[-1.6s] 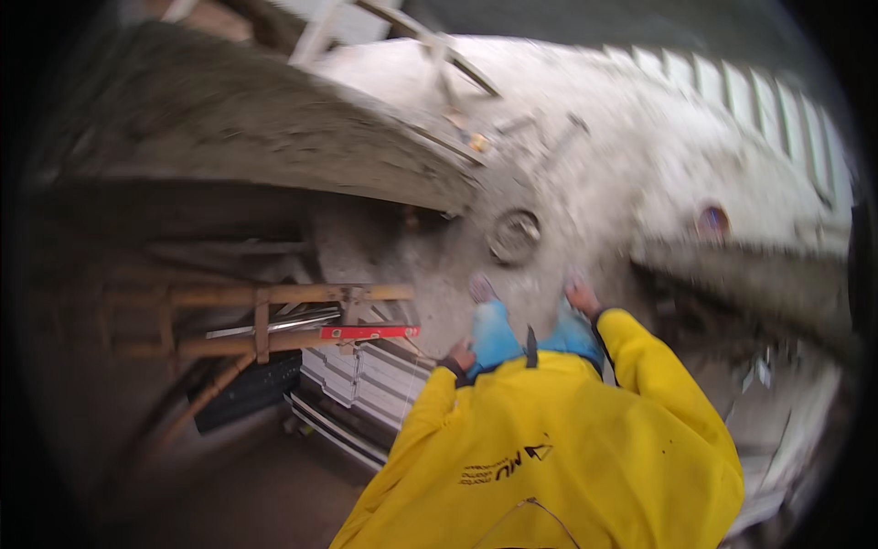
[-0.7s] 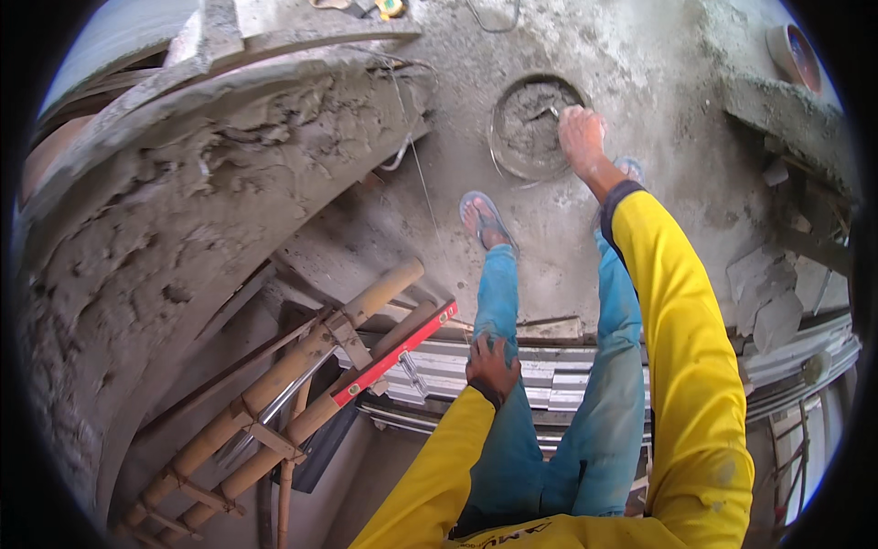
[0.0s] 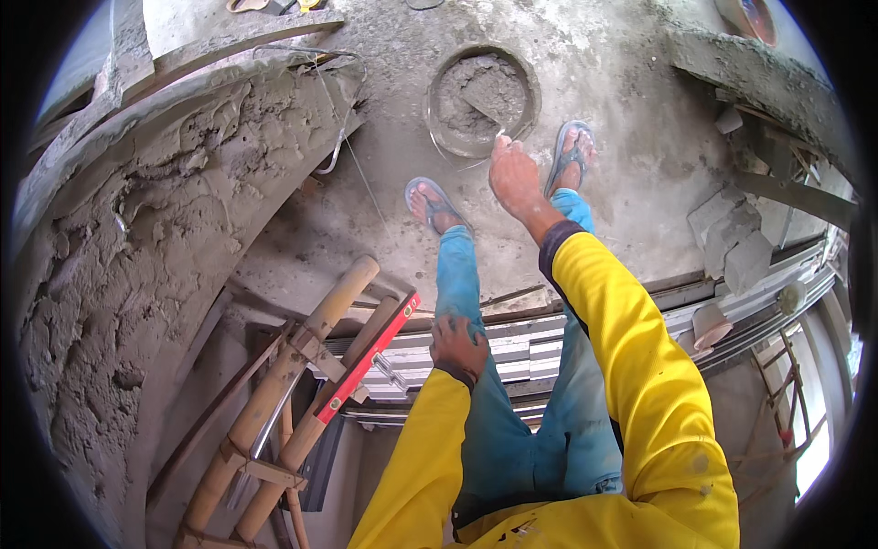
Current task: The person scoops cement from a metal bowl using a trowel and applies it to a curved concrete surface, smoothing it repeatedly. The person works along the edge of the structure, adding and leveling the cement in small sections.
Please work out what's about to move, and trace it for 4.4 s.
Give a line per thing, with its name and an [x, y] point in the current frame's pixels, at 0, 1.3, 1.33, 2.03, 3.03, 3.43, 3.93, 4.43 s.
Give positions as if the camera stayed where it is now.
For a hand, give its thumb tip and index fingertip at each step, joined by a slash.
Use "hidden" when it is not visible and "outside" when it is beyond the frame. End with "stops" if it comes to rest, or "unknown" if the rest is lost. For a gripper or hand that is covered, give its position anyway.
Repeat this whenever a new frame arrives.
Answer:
pointed steel trowel with wooden handle: [494, 122] [498, 149] [499, 149] [513, 138] [507, 173] [579, 288] [590, 252] [590, 243]
left hand: [479, 336]/[466, 322] [469, 339]/[459, 325] [469, 339]/[459, 326] [472, 334]/[461, 321] [465, 329]/[452, 316] [456, 314]/[445, 301] [481, 243]/[468, 225] [487, 230]/[472, 211]
right hand: [498, 154]/[505, 147] [487, 170]/[494, 169] [490, 170]/[496, 169] [507, 166]/[517, 158] [488, 217]/[508, 197] [584, 318]/[587, 302] [594, 284]/[596, 269] [596, 277]/[596, 256]

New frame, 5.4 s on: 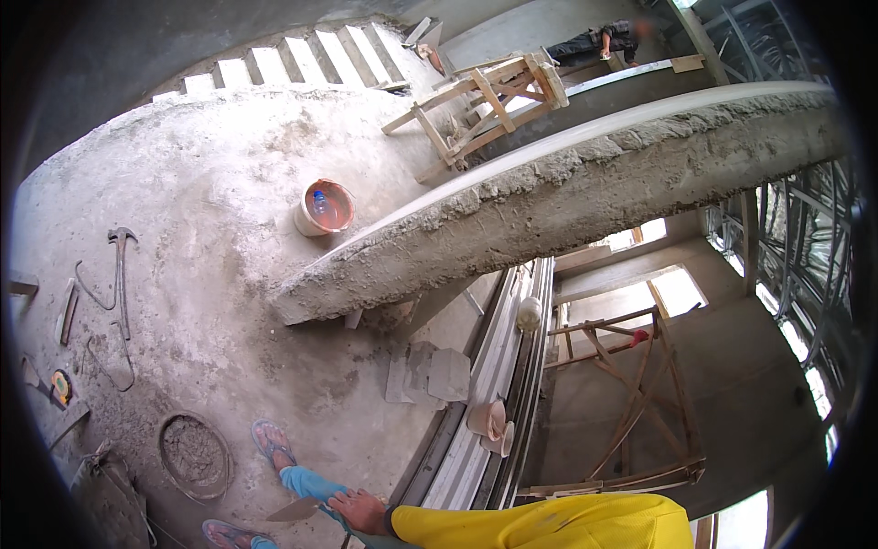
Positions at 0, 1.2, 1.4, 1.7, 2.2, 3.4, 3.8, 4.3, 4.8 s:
pointed steel trowel with wooden handle: [310, 508] [262, 480] [237, 490] [217, 483] [219, 474] [171, 501] [232, 516] [202, 464] [226, 480]
left hand: [262, 526]/[242, 518] outside outside outside outside outside outside outside outside
right hand: [344, 514]/[331, 501] [281, 506]/[280, 493] [244, 507]/[248, 504] [218, 495]/[223, 497] [227, 493]/[232, 495] [178, 529]/[176, 507] [242, 538]/[241, 523] [208, 489]/[213, 488] [234, 499]/[237, 494]

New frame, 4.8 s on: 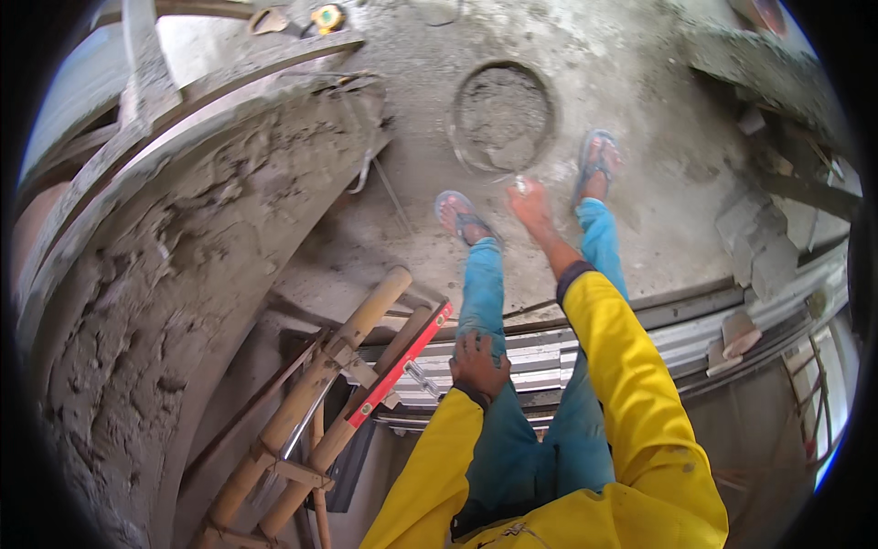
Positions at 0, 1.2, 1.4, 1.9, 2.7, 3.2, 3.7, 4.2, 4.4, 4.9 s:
pointed steel trowel with wooden handle: [517, 163] [392, 169] [385, 168] [368, 178] [443, 166] [447, 220] [494, 135] [521, 157] [518, 148] [373, 156]
right hand: [509, 186]/[517, 184] [379, 215]/[394, 196] [364, 205]/[383, 192] [352, 226]/[370, 209] [430, 226]/[431, 205] [438, 248]/[453, 223] [484, 151]/[487, 156] [509, 183]/[515, 179] [509, 174]/[514, 166] [366, 209]/[380, 187]

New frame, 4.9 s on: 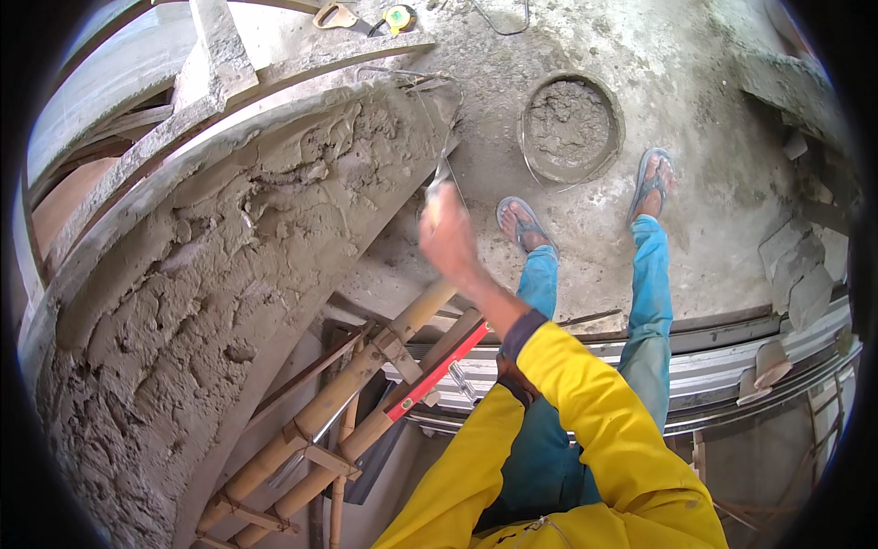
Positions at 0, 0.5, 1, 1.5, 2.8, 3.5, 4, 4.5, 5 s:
pointed steel trowel with wooden handle: [443, 162] [442, 126] [435, 136] [437, 174] [436, 156] [454, 193] [440, 207] [588, 152] [573, 160]
right hand: [435, 212]/[449, 192] [442, 159]/[453, 147] [435, 173]/[442, 159] [449, 219]/[442, 216] [428, 195]/[439, 178] [468, 241]/[460, 233] [441, 249]/[452, 225] [579, 180]/[585, 179] [568, 184]/[570, 182]

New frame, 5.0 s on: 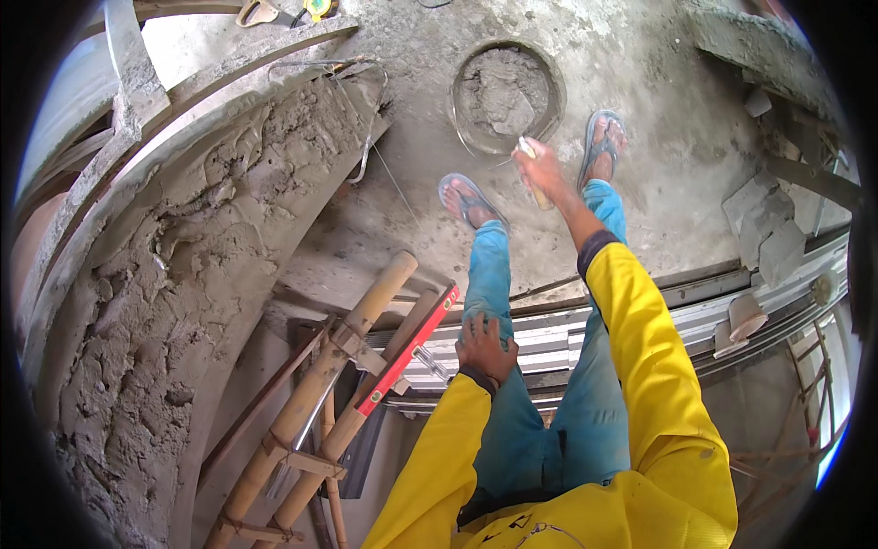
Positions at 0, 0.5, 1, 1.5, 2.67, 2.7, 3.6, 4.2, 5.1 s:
pointed steel trowel with wooden handle: [516, 128] [538, 126] [348, 243] [368, 156] [378, 135] [367, 144] [357, 164] [421, 172] [518, 122]
left hand: [509, 340]/[492, 317] [510, 338]/[494, 313] [510, 332]/[491, 312] [477, 322]/[483, 305] [510, 343]/[493, 318] [509, 341]/[493, 317] [501, 324]/[505, 304] [511, 336]/[495, 311] [508, 340]/[493, 319]
right hand: [512, 153]/[514, 151] [523, 161]/[526, 156] [364, 266]/[373, 245] [366, 200]/[377, 181] [383, 187]/[397, 167] [365, 196]/[377, 177] [344, 213]/[354, 188] [412, 241]/[411, 217] [503, 141]/[510, 141]

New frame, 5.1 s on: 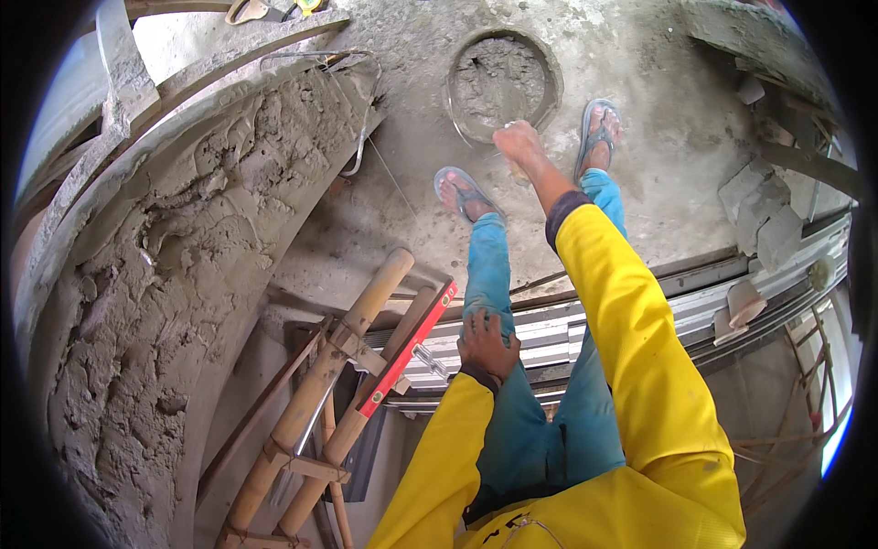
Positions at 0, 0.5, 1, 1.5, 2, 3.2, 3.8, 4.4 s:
pointed steel trowel with wooden handle: [512, 114] [512, 118] [530, 128] [345, 247] [353, 169] [376, 195] [386, 211] [357, 133]
right hand: [498, 133]/[505, 134] [505, 138]/[507, 144] [519, 158]/[518, 161] [357, 282]/[365, 260] [352, 218]/[364, 199] [381, 251]/[384, 242] [399, 288]/[390, 273] [350, 183]/[362, 161]

